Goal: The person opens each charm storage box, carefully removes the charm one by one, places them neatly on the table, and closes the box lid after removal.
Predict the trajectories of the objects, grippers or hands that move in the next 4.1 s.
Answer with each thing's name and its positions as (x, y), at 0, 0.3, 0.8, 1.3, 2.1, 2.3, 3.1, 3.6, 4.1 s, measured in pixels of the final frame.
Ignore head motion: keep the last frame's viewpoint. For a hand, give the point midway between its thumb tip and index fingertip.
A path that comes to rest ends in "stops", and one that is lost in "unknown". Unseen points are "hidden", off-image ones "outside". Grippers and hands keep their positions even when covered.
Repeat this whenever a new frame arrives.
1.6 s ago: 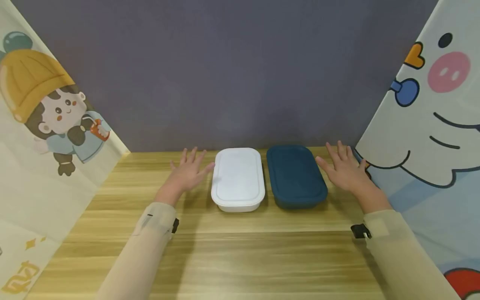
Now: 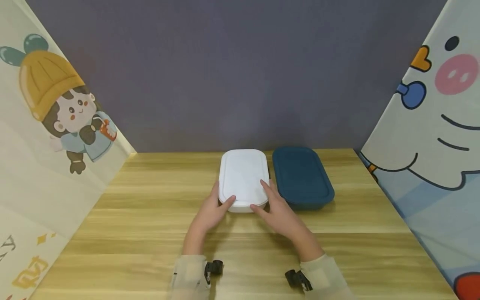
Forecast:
white plastic lid: (244, 177) (245, 177) (244, 177) (244, 177) (245, 177) (245, 177) (245, 176) (244, 169) (244, 157)
left hand: (229, 186) (229, 188) (230, 188) (231, 189) (235, 192) (234, 192) (234, 193) (234, 186) (225, 177)
right hand: (258, 193) (261, 195) (262, 195) (262, 195) (264, 195) (264, 195) (264, 195) (263, 189) (271, 175)

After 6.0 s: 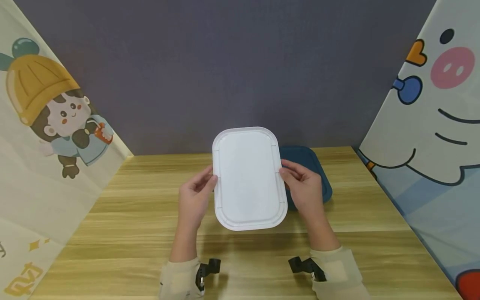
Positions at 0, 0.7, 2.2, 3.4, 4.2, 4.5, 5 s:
white plastic lid: (248, 178) (246, 178) (177, 211) (171, 224) (162, 214) (161, 214) (148, 205)
left hand: (216, 172) (214, 172) (147, 206) (156, 242) (171, 236) (170, 236) (156, 228)
right hand: (284, 165) (281, 166) (206, 210) (194, 237) (184, 228) stops

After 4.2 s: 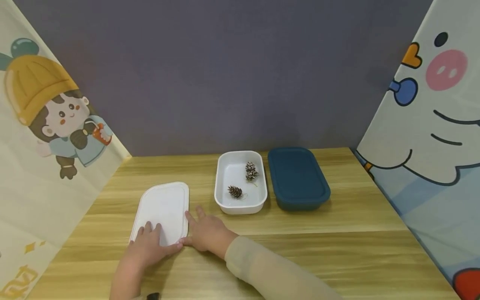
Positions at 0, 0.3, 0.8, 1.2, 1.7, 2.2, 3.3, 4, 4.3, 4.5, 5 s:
white plastic lid: (161, 214) (160, 214) (147, 205) (136, 193) stops
left hand: (170, 236) (169, 237) (154, 229) (140, 215) (138, 210) (145, 200) (269, 164) (284, 176) (289, 175) stops
right hand: (182, 229) (182, 229) (184, 230) (183, 230) (184, 229) (190, 217) (317, 158) (323, 170) (325, 172) stops

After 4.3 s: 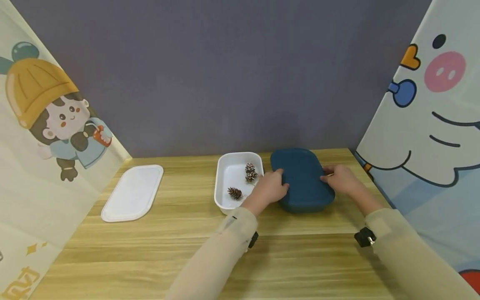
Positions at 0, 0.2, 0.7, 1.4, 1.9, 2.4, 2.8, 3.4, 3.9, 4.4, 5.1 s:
dark blue plastic lid: (301, 177) (302, 178) (304, 177) (305, 172) (306, 156) (291, 155) (273, 151) (257, 179) (242, 184) (215, 196) (184, 217)
dark blue storage box: (305, 209) (305, 210) (307, 210) (308, 183) stops
left hand: (289, 176) (290, 175) (291, 173) (291, 167) (269, 155) (255, 150) (241, 164) (223, 179) (211, 183) (183, 192) (151, 224)
right hand: (325, 173) (326, 173) (327, 172) (331, 167) (339, 148) (328, 145) (315, 155) (292, 179) (275, 177) (245, 194) (205, 228)

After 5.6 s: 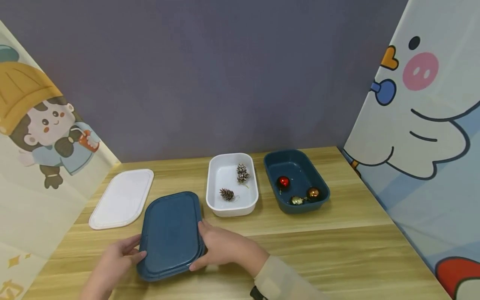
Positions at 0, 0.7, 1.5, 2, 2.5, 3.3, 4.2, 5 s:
dark blue plastic lid: (172, 234) (174, 234) (175, 223) (177, 205) (177, 197) (177, 193) stops
left hand: (145, 247) (154, 258) (151, 252) (153, 234) unknown
right hand: (194, 246) (198, 253) (194, 244) (193, 228) (192, 220) (196, 211) (193, 209) (192, 209)

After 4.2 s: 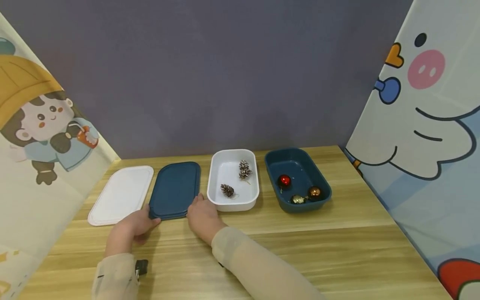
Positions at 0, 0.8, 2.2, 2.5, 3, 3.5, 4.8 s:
left hand: (152, 213) (151, 213) (187, 192) (205, 183) (221, 191) stops
right hand: (192, 207) (192, 208) (209, 193) (232, 183) (245, 196) (254, 194) (254, 192)

